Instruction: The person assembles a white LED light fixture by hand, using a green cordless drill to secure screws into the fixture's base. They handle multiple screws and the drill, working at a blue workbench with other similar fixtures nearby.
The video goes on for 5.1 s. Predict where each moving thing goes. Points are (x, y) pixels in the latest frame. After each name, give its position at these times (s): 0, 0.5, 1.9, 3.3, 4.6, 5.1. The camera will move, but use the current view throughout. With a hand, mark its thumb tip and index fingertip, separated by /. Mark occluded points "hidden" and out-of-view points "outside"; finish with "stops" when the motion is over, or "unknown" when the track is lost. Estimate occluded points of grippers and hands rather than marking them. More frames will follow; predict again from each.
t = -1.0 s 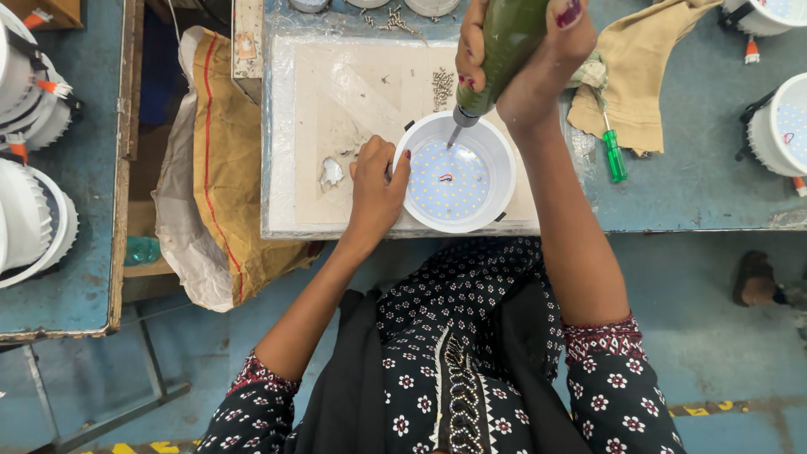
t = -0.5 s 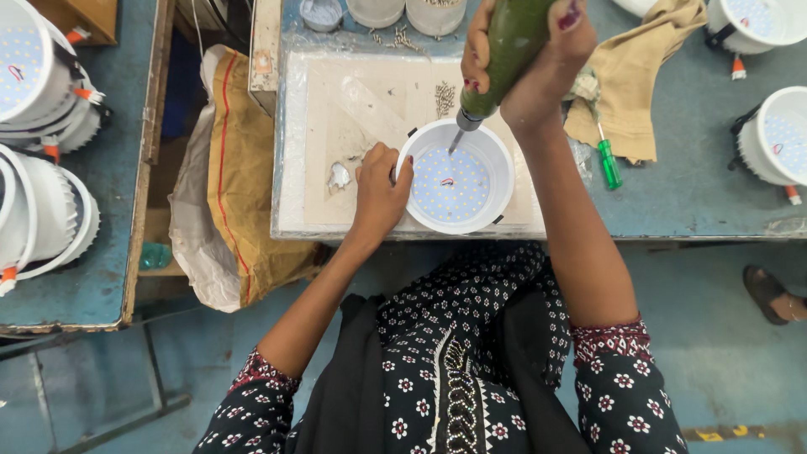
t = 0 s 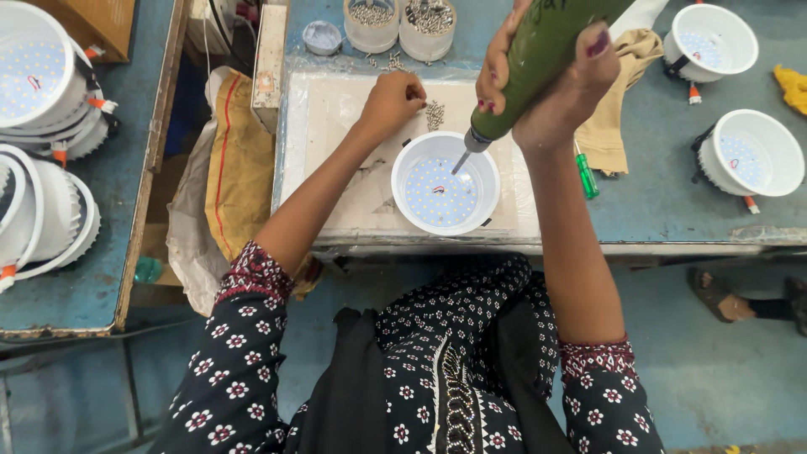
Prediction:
green electric screwdriver drill: (530, 63) (522, 76) (549, 66) (441, 95) (453, 100) (499, 93)
left hand: (423, 104)/(420, 100) (424, 101)/(422, 95) (456, 193)/(448, 160) (390, 165)/(381, 191) (394, 167)/(382, 194) (401, 172)/(382, 189)
right hand: (611, 32)/(515, 38) (560, 58)/(513, 53) (620, 40)/(516, 27) (483, 82)/(417, 77) (518, 75)/(430, 80) (606, 89)/(492, 101)

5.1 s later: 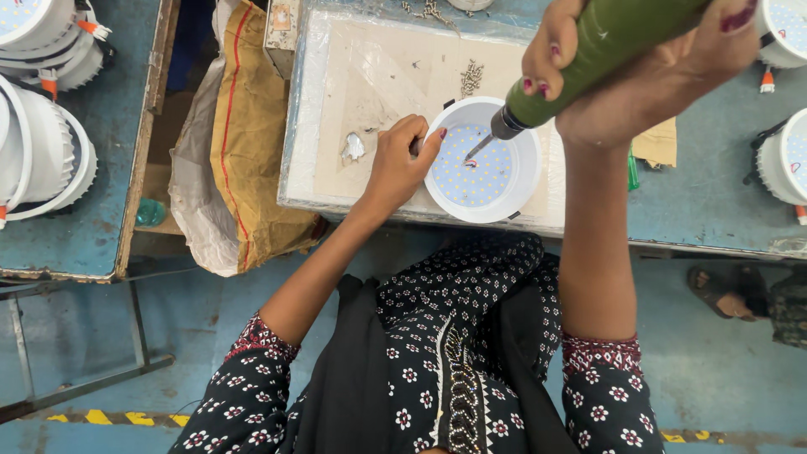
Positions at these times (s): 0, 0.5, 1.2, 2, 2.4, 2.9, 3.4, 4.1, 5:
green electric screwdriver drill: (593, 53) (649, 56) (642, 43) (647, 120) (632, 124) (625, 139) (631, 135) (636, 45) hidden
white round LED light fixture: (482, 160) (460, 158) (471, 167) (478, 174) (481, 180) (481, 182) (481, 182) (480, 182) (483, 189)
left hand: (441, 133)/(418, 149) (466, 104)/(442, 95) (481, 154)/(496, 140) (486, 134)/(481, 125) (491, 140)/(485, 130) (490, 142)/(484, 133) (491, 141)/(483, 136) (489, 132)/(484, 134) (488, 133)/(481, 134)
right hand: (744, 63)/(579, 62) outside/(639, 47) (803, 49)/(635, 39) (752, 143)/(668, 89) (736, 145)/(647, 95) (682, 204)/(634, 118) (749, 159)/(643, 98) (711, 62)/(702, 66) (487, 177)/(495, 162)

